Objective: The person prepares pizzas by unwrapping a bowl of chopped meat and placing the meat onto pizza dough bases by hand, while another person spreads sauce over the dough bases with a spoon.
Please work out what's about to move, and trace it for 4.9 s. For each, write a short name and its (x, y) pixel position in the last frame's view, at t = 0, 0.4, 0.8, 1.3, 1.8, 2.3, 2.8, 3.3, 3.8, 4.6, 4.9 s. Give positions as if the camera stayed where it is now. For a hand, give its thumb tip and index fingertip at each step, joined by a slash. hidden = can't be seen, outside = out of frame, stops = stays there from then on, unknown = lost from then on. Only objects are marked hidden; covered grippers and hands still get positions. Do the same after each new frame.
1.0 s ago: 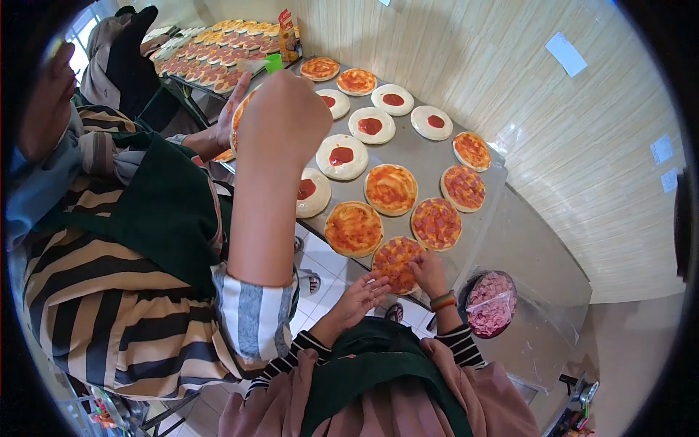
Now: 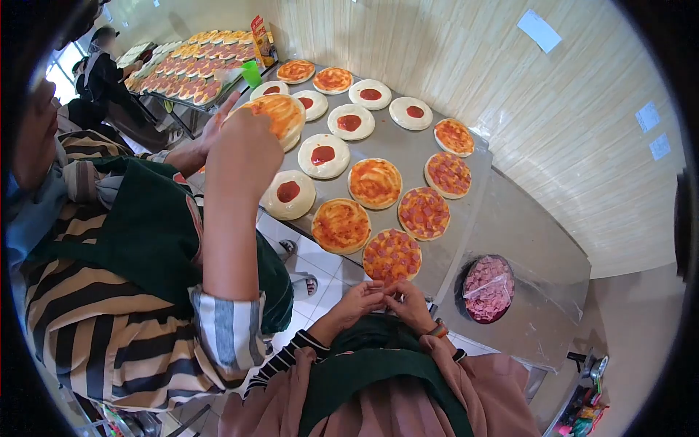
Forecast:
handful of chopped pink meat: (386, 291) (373, 295) (369, 290) (393, 275) (403, 243) (405, 200) (444, 154) (453, 154) (448, 199) (462, 235) (459, 233)
left hand: (381, 294)/(384, 285) (375, 289)/(378, 290) (370, 283)/(373, 282) (390, 272)/(392, 274) (410, 239)/(410, 241) (405, 194)/(405, 195) (441, 157)/(439, 158) (451, 155)/(452, 152) (448, 194)/(447, 193) (465, 236)/(465, 235) (462, 234)/(462, 233)
right hand: (385, 301)/(386, 295) (410, 267)/(410, 262) (410, 270)/(408, 264) (400, 275)/(397, 271) (480, 167)/(480, 168) (464, 126)/(466, 127) (455, 148)/(452, 149) (475, 137)/(476, 137) (476, 135)/(478, 133) (477, 145)/(472, 136) (478, 144)/(474, 132)

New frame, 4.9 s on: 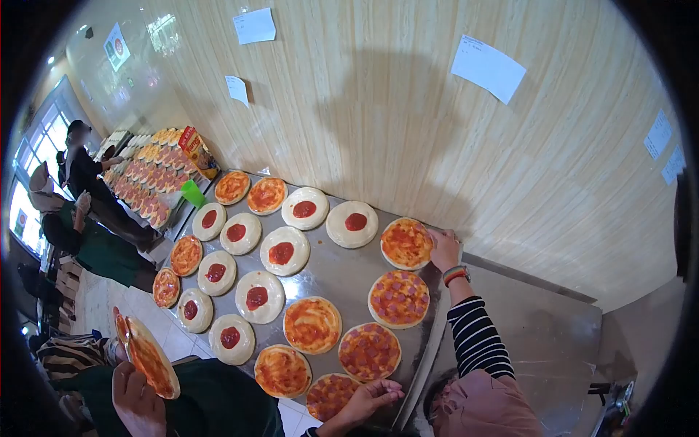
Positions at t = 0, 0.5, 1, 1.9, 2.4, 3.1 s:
clump of chopped pink meat: hidden hidden hidden hidden (472, 426) (434, 428)
left hand: (395, 394)/(399, 389) (401, 404)/(403, 398) (424, 423)/(427, 416) outside outside (433, 405)/(443, 412)
right hand: (436, 248)/(429, 233) (436, 251)/(428, 236) (483, 353)/(480, 346) (451, 428)/(478, 420) (466, 424)/(472, 423) outside/(428, 429)

